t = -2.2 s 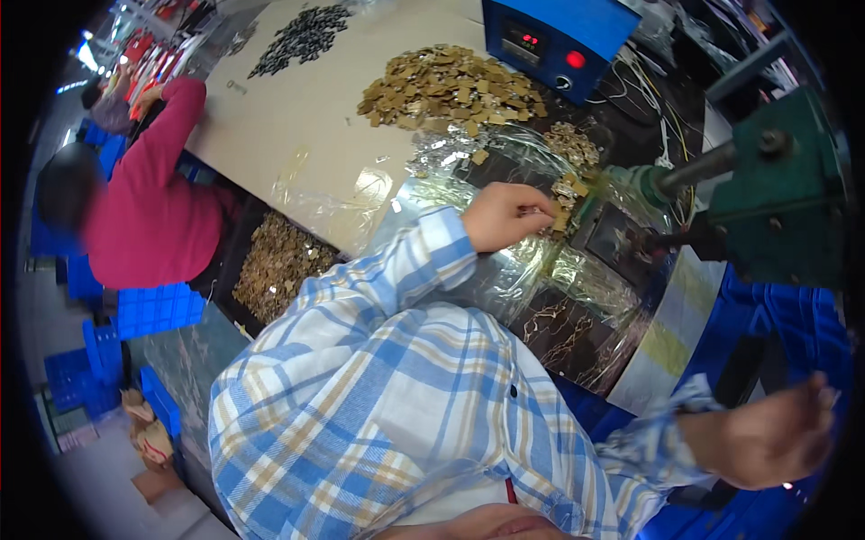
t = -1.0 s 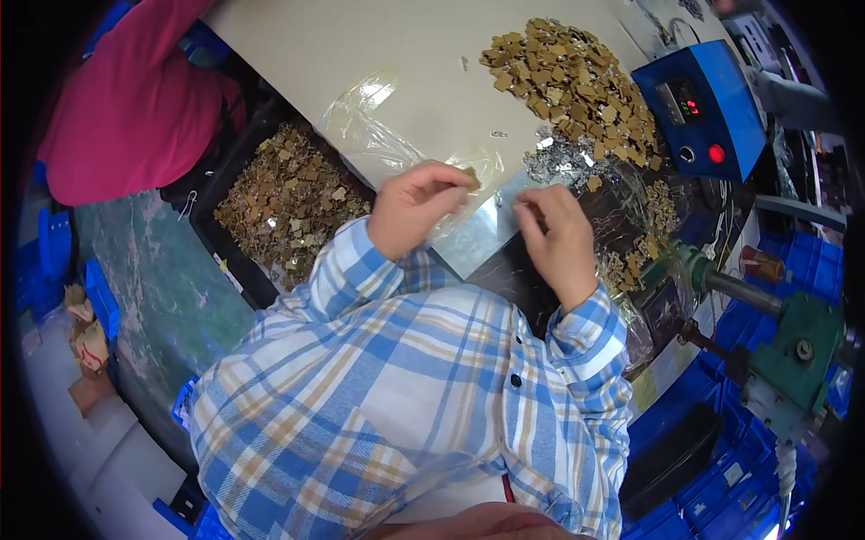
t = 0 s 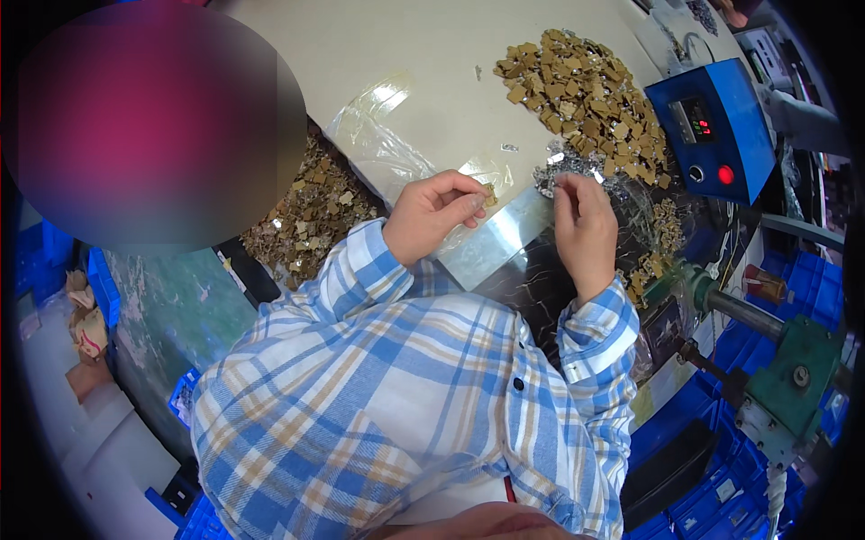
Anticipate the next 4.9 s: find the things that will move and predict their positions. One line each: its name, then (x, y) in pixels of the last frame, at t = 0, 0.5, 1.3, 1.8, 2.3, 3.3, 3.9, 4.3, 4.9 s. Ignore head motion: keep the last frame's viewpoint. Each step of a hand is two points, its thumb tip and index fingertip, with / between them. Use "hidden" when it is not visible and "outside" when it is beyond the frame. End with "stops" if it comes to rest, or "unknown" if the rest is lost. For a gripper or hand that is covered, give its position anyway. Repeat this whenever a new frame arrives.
small brown plate: (488, 196) (491, 167) (495, 125) (548, 256) (599, 328) (584, 336) (616, 283) hidden hidden
left hand: (477, 201)/(484, 196) (485, 158)/(490, 147) (485, 137)/(489, 124) (522, 243)/(531, 234) (598, 330)/(606, 319) (589, 335)/(594, 333) (565, 196)/(571, 185) (574, 193)/(577, 190) (596, 235)/(599, 229)
right hand: (560, 193)/(560, 184) (632, 146)/(632, 137) (519, 159)/(519, 152) (561, 285)/(560, 268) (606, 341)/(617, 336) (583, 340)/(589, 338) (599, 306)/(605, 298) (613, 290)/(617, 284) (603, 248)/(614, 230)

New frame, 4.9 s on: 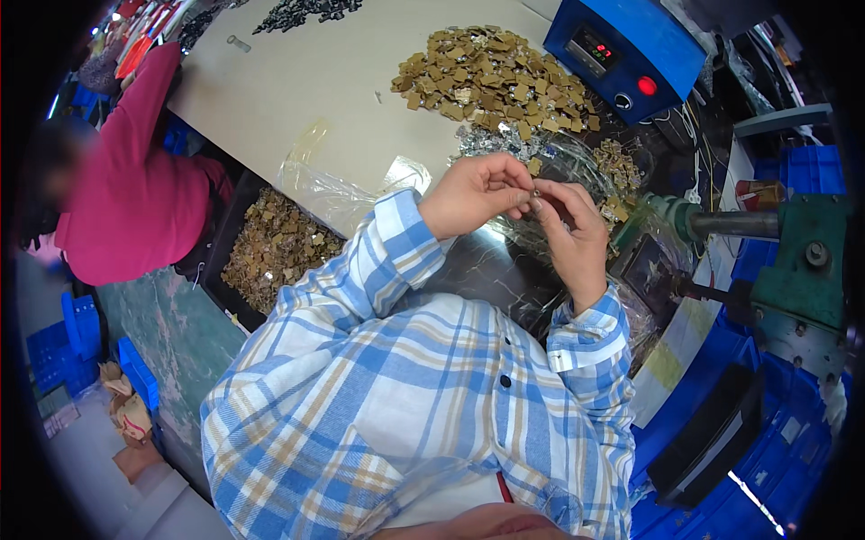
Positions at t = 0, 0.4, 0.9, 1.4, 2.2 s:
small brown plate: (534, 166) (535, 166) (582, 230) (589, 256) (593, 272)
small silver metal clip: (535, 193) (565, 243) (589, 244) (592, 259) (591, 274)
left hand: (525, 195)/(529, 188) (521, 164)/(533, 159) (566, 228)/(566, 225) (581, 266)/(590, 242) (581, 280)/(593, 262)
right hand: (538, 205)/(541, 184) (559, 245)/(565, 230) (592, 259)/(597, 247) (594, 270)/(603, 260) (588, 286)/(595, 276)

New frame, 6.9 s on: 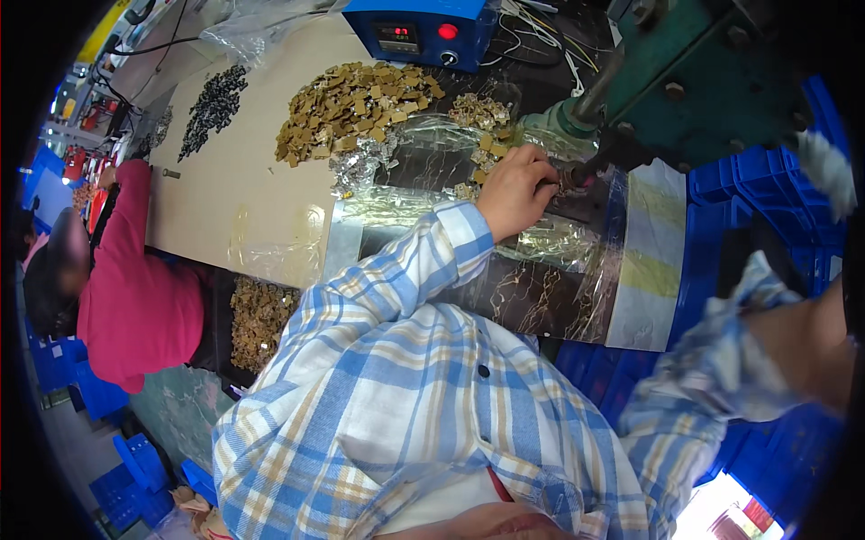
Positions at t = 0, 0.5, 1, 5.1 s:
brown plate with metal clip: (564, 180) (535, 167) hidden hidden
left hand: (552, 188)/(550, 181) (524, 169)/(523, 168) (493, 146)/(482, 137) (510, 154)/(515, 160)

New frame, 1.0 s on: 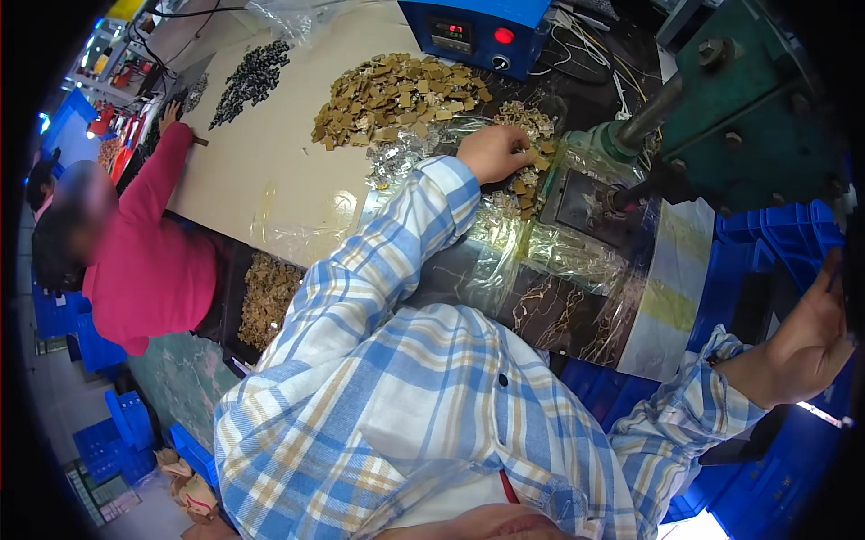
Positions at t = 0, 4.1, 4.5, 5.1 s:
left hand: (530, 157)/(520, 146) (548, 167)/(552, 174) (491, 185)/(490, 179) (496, 182)/(495, 176)

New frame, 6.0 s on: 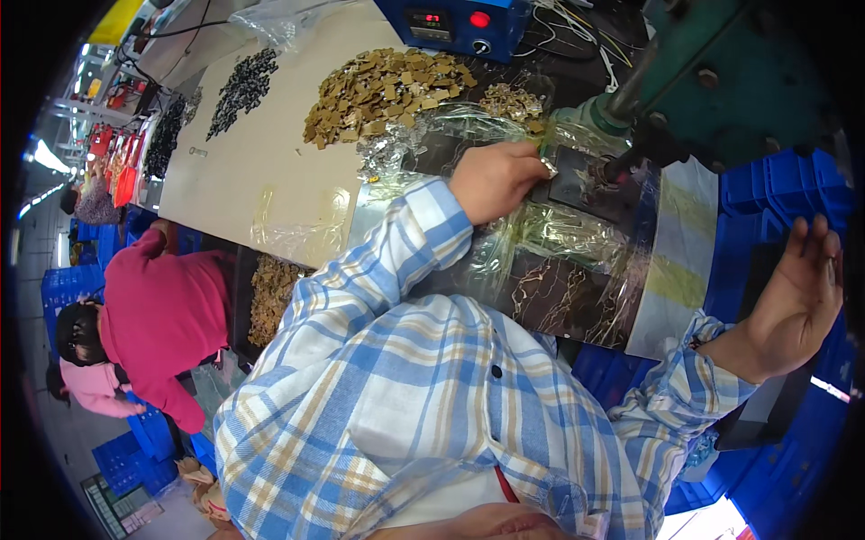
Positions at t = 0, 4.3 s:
left hand: (531, 181)/(542, 175) (493, 158)/(494, 160)

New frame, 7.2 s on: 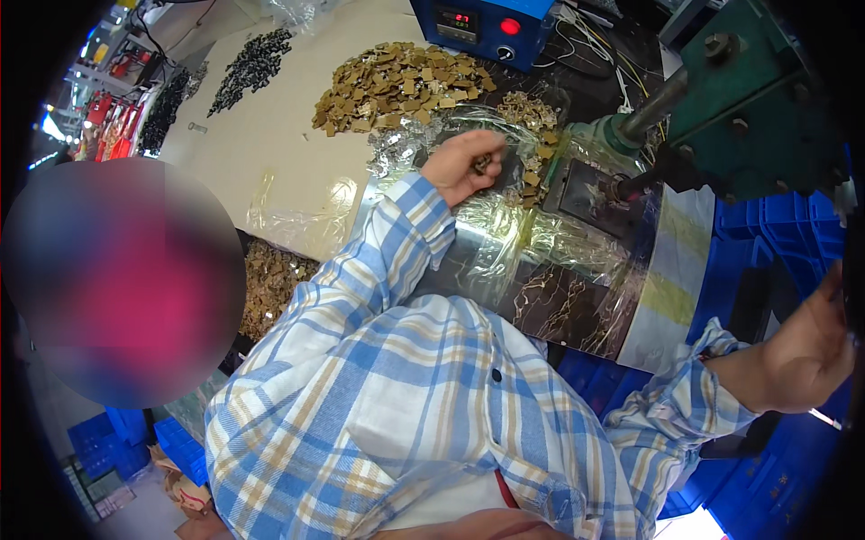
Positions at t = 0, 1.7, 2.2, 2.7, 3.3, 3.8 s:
left hand: (501, 142)/(505, 151) (588, 197)/(587, 192) (589, 199)/(588, 191) (516, 140)/(519, 146) (544, 176)/(541, 181) (581, 205)/(578, 195)

